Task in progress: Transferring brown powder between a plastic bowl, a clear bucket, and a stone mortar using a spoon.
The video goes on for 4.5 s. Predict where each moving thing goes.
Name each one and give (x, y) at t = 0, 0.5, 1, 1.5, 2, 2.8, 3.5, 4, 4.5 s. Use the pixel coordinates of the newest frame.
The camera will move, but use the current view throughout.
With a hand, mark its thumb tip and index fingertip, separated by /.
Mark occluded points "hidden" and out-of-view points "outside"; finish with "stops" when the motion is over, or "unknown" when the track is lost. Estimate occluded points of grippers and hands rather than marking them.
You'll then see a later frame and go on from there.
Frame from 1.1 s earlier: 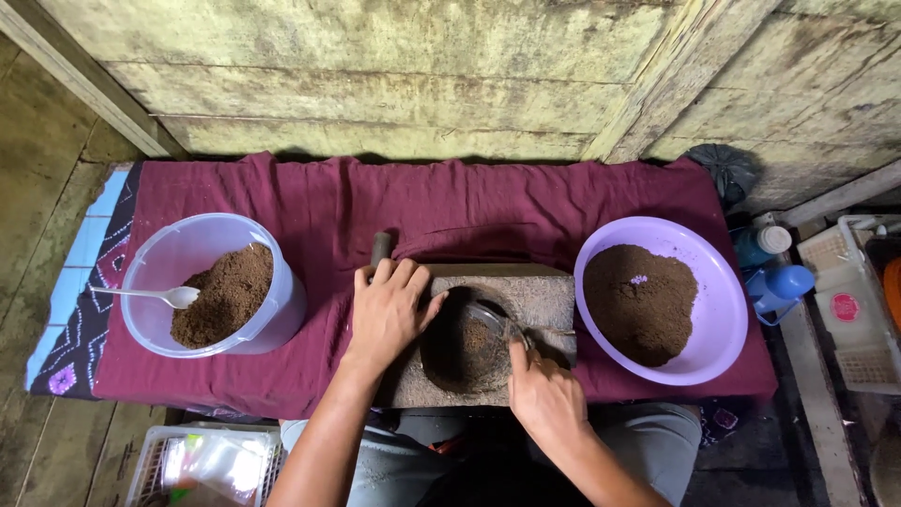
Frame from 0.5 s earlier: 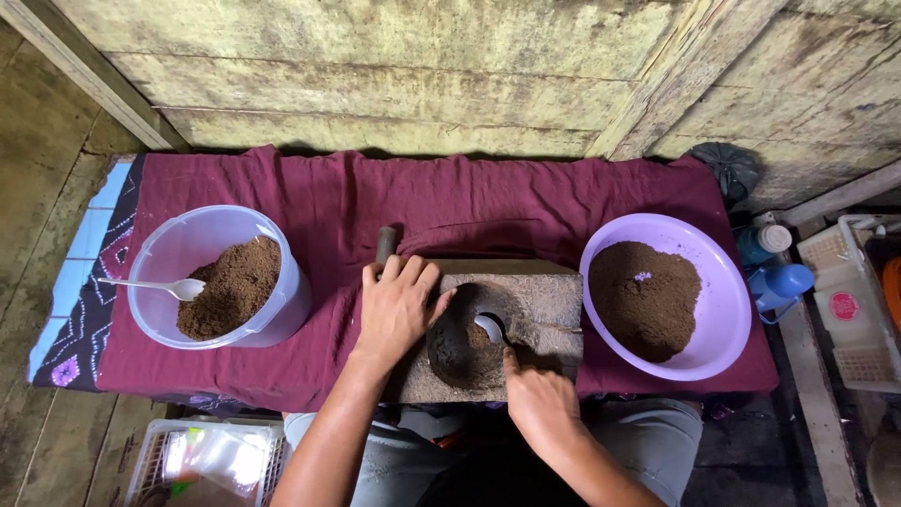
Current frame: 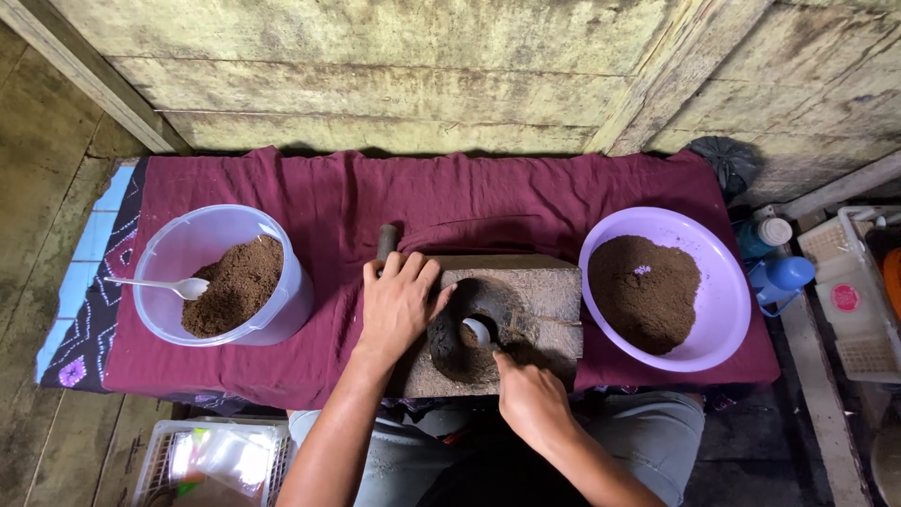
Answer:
metal spoon: (487, 342) (481, 350) (471, 350) (505, 281) (645, 240) (662, 295) (643, 276) (694, 272) (676, 296)
rectangular stone mortar: (489, 327) (489, 327) (487, 316) (478, 277) (474, 273) (458, 271) stops
left hand: (455, 284)/(429, 275) (453, 285)/(431, 277) (457, 267)/(434, 254) (447, 217)/(435, 223) (465, 189)/(458, 191) (580, 235)/(576, 237) (582, 229)/(579, 226) stops
right hand: (506, 374)/(497, 353) (507, 383)/(491, 360) (506, 368)/(483, 356) (548, 292)/(522, 284) (689, 254)/(664, 243) (693, 332)/(678, 311) (673, 297)/(652, 279) (712, 308)/(702, 292) (715, 330)/(692, 301)

